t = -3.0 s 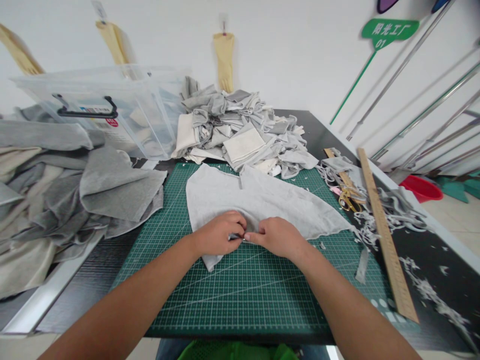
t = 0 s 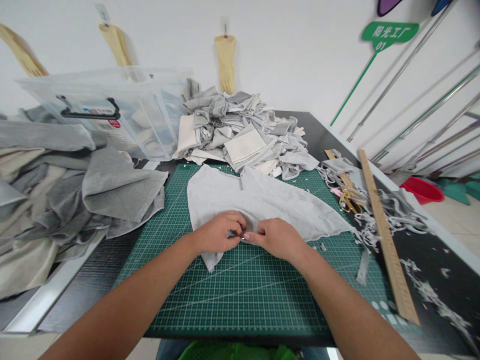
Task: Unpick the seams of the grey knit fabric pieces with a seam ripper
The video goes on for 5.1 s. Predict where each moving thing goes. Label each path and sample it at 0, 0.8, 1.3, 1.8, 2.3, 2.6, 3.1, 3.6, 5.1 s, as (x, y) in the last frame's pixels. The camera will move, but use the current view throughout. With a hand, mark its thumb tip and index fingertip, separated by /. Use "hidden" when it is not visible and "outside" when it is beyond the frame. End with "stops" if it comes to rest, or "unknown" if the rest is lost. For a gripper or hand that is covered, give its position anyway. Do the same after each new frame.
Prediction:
right hand: (246, 234)/(262, 241) (246, 235)/(262, 240) (246, 234)/(260, 240) (246, 232)/(262, 239) (245, 233)/(261, 240) (246, 234)/(261, 241) (245, 235)/(261, 241) (245, 235)/(260, 241) (247, 230)/(257, 231)

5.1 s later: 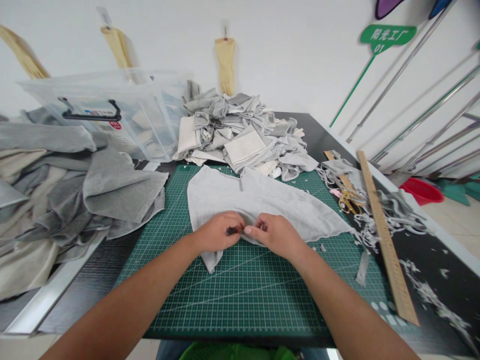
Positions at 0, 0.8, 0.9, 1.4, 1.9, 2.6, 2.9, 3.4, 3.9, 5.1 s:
blue-handled seam ripper: hidden (267, 221) (266, 221) (272, 211) (288, 202) (285, 203) (285, 204) (274, 211) (270, 218) (267, 222)
left hand: (240, 234)/(241, 239) (228, 223)/(237, 224) (226, 218)/(234, 218) (216, 209)/(225, 201) (222, 208)/(225, 207) (238, 241)/(241, 237) (227, 223)/(237, 221) (233, 215)/(231, 213) (231, 209)/(229, 210) (229, 208)/(229, 207)
right hand: (247, 231)/(257, 232) (265, 223)/(261, 224) (265, 224)/(261, 225) (272, 216)/(268, 216) (286, 205)/(281, 202) (279, 204)/(279, 201) (280, 206)/(278, 204) (274, 215)/(271, 215) (270, 221)/(265, 219) (267, 225)/(262, 223)

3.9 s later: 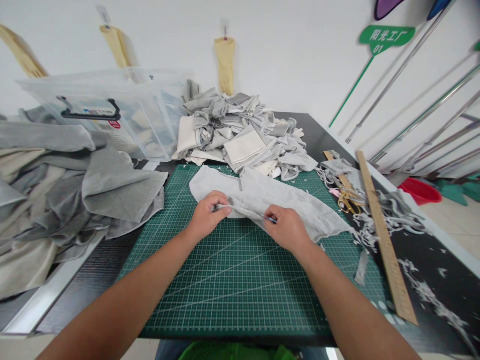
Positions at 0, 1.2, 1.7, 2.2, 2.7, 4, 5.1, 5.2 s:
blue-handled seam ripper: (270, 218) (267, 222) (259, 226) (256, 225) hidden hidden hidden hidden
left hand: (231, 209)/(228, 209) (229, 207)/(229, 207) (237, 217)/(237, 218) (240, 220)/(242, 221) (239, 216)/(241, 217) (239, 219)/(242, 220) (240, 223)/(241, 225) (240, 224)/(241, 225)
right hand: (270, 220)/(265, 219) (266, 224)/(261, 223) (252, 228)/(253, 224) (246, 222)/(251, 235) (249, 217)/(254, 234) (248, 219)/(256, 236) stops

